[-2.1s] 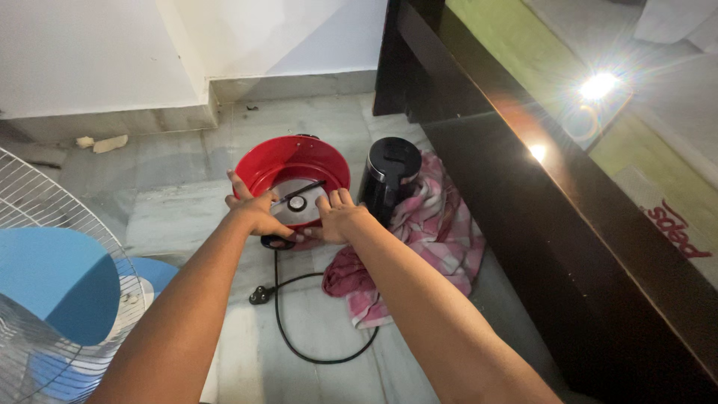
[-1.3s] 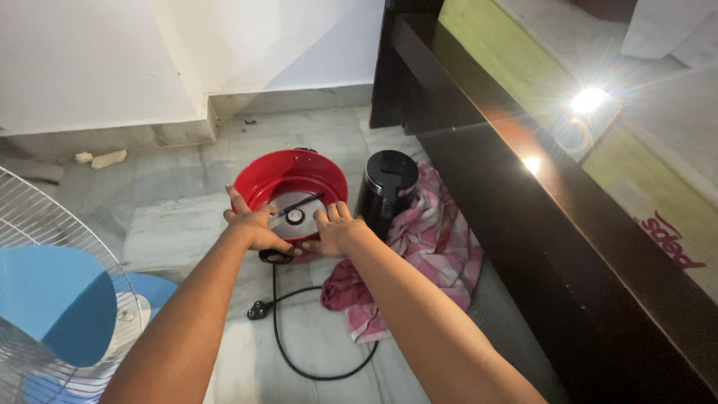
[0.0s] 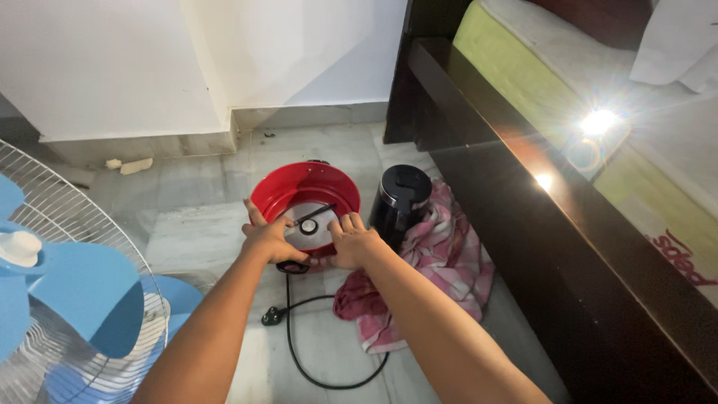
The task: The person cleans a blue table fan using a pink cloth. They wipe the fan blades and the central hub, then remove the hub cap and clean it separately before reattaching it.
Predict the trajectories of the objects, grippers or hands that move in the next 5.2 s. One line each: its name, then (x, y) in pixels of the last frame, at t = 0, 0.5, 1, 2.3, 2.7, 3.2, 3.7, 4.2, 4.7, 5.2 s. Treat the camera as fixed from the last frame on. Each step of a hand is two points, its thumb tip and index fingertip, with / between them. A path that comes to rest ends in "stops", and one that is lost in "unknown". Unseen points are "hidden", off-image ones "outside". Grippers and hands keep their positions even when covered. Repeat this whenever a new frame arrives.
red electric cooker: (305, 211) (312, 209) (307, 207) (320, 209) (320, 209) (320, 209) (302, 195) (295, 167) (309, 160) (309, 160)
black electric kettle: (401, 203) (402, 200) (395, 199) (378, 177) stops
black power cord: (305, 374) (305, 374) (305, 374) (338, 390) (340, 329) (342, 250) (339, 299) (328, 281) (325, 254) (325, 254)
dark pink cloth: (357, 296) (357, 296) (357, 296) (442, 250) (447, 281) (432, 292) (388, 281) (397, 241) (408, 219) (515, 292)
blue table fan: (58, 286) (58, 286) (58, 286) (58, 286) (58, 286) (58, 286) (58, 286) (58, 286) (58, 286) outside
left hand: (311, 263)/(289, 224) (321, 257)/(295, 220) (328, 251)/(295, 218) (328, 330)/(332, 314) (307, 191)/(312, 196) (289, 182)/(279, 168) (326, 251)/(346, 212) (302, 199)/(324, 185) (245, 182)/(249, 133) outside
right hand: (322, 265)/(333, 225) (391, 225)/(420, 201) (387, 222)/(402, 219) (427, 231)/(430, 223) (423, 239)/(422, 238) (410, 256)/(415, 258) (394, 252)/(392, 254) (400, 280)/(410, 256) (406, 242)/(413, 228) (437, 256)/(451, 240)

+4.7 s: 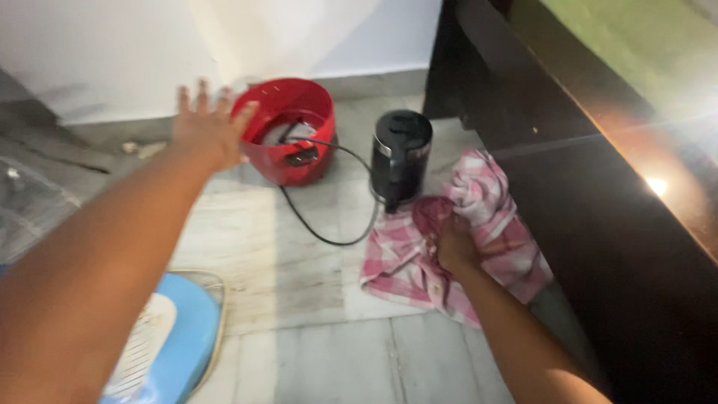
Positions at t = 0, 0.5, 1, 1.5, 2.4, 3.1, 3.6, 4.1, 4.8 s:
dark pink cloth: (435, 222) (469, 246) (545, 289) outside (537, 337) (493, 268) (409, 381) (312, 398) (442, 304)
blue table fan: (146, 331) outside outside outside (315, 301) (315, 253) (297, 374) (239, 321) (216, 246)
left hand: (248, 159)/(252, 101) outside (171, 83)/(159, 46) outside (216, 146)/(192, 6) (183, 135)/outside (273, 148)/(265, 12) (206, 148)/(166, 35) (70, 117)/(92, 12)
right hand: (436, 228)/(446, 212) (474, 255)/(493, 234) (543, 250)/(554, 232) (663, 270)/outside (497, 243)/(529, 222) (459, 222)/(493, 203) (372, 365)/(417, 335) (255, 399)/(275, 375) (429, 271)/(423, 233)

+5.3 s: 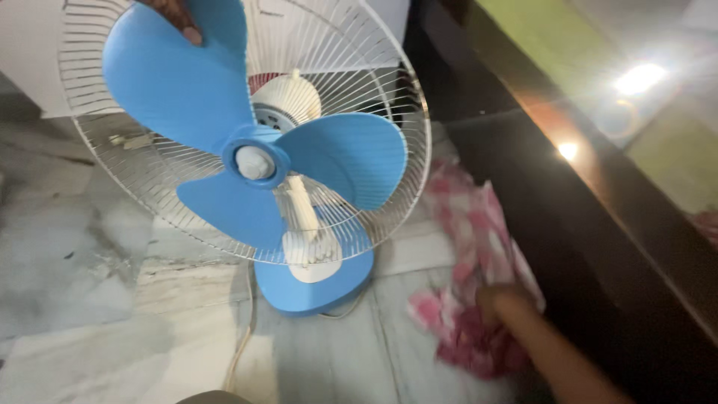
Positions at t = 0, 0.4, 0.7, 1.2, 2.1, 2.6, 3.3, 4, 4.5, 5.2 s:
dark pink cloth: (480, 337) (469, 317) (695, 133) (522, 265) (433, 334) (484, 289) (440, 312) stops
pink and white checked towel: (471, 247) (474, 278) (550, 141) (491, 232) (455, 288) (442, 248) (484, 263) stops
blue table fan: (260, 166) (278, 181) (270, 181) (271, 182) (275, 188) (283, 186) (287, 194) (291, 205) (300, 189) (323, 168)
left hand: (179, 86)/(195, 35) (187, 81)/(205, 30) (201, 65)/(216, 10) (207, 51)/outside (212, 56)/outside (218, 42)/outside (262, 101)/outside (303, 111)/(328, 24) (278, 206)/(319, 140) (316, 184)/(360, 139)
right hand: (476, 293)/(473, 271) (496, 278)/(476, 255) outside unknown

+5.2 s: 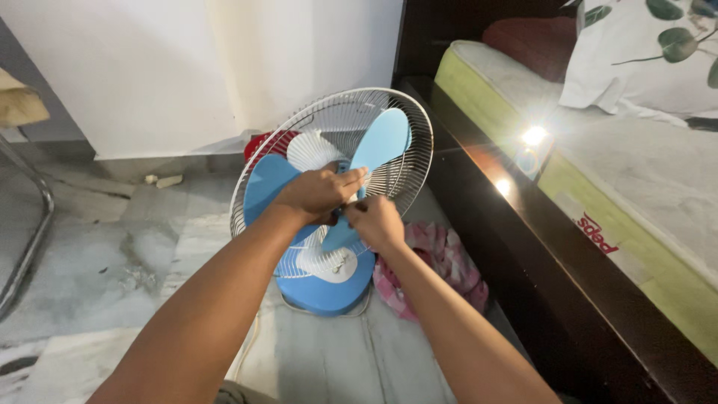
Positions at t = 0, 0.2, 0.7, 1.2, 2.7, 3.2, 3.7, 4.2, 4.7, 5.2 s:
blue table fan: (337, 200) (340, 197) (335, 201) (340, 206) (321, 186) stops
left hand: (330, 211)/(363, 181) (332, 211)/(361, 175) (332, 216)/(360, 180) (341, 206)/(367, 184) (333, 203)/(327, 164) (335, 209)/(325, 165) (334, 199)/(327, 163) (333, 204)/(327, 168) (336, 205)/(327, 168) (318, 180)/(327, 166)
right hand: (349, 206)/(353, 216) (346, 207)/(354, 214) (348, 208)/(356, 215) (364, 197)/(351, 222) (326, 180)/(340, 198) (345, 181)/(349, 166) (346, 175)/(340, 165) (342, 178)/(341, 168) (343, 178)/(341, 169) (333, 186)/(338, 170)

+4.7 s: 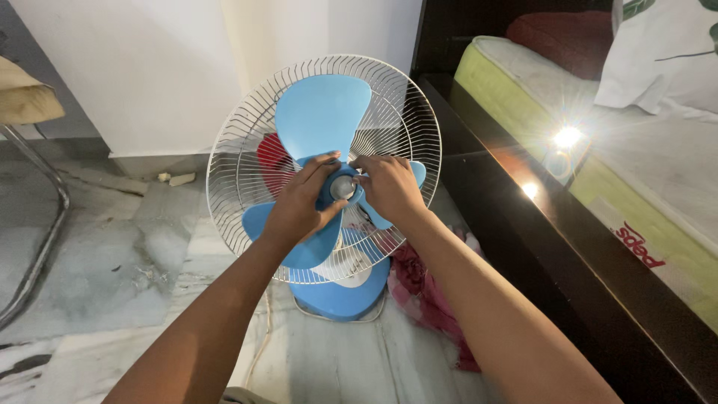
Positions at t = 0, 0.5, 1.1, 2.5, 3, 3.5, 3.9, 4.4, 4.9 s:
left hand: (348, 208)/(339, 168) (328, 181)/(338, 165) (329, 180)/(338, 168) (339, 200)/(337, 169) (334, 190)/(336, 169) (339, 193)/(336, 168) (339, 192)/(338, 170) (340, 193)/(338, 171) (341, 203)/(339, 171)
right hand: (356, 178)/(354, 168) (345, 187)/(350, 170) (345, 185)/(356, 171) (360, 184)/(357, 167) (357, 189)/(356, 167) (354, 188)/(357, 168) (349, 188)/(360, 171) (353, 185)/(358, 171) (359, 181)/(358, 169)

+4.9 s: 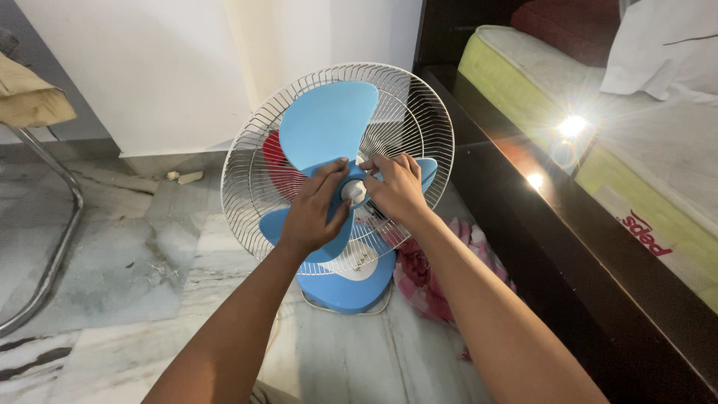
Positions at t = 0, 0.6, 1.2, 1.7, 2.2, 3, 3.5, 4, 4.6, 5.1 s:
left hand: (349, 201)/(347, 170) (344, 209)/(347, 171) (348, 208)/(345, 169) (345, 203)/(345, 170) (346, 201)/(346, 170) (347, 211)/(349, 174) (341, 195)/(343, 171) (350, 203)/(339, 176) (347, 215)/(342, 179) (346, 235)/(347, 201)
right hand: (366, 180)/(365, 167) (368, 186)/(365, 166) (370, 188)/(363, 165) (364, 199)/(364, 169) (355, 198)/(369, 173) (367, 195)/(369, 173) (354, 197)/(366, 172) (359, 187)/(360, 163) (382, 190)/(370, 209) (379, 195)/(368, 211)

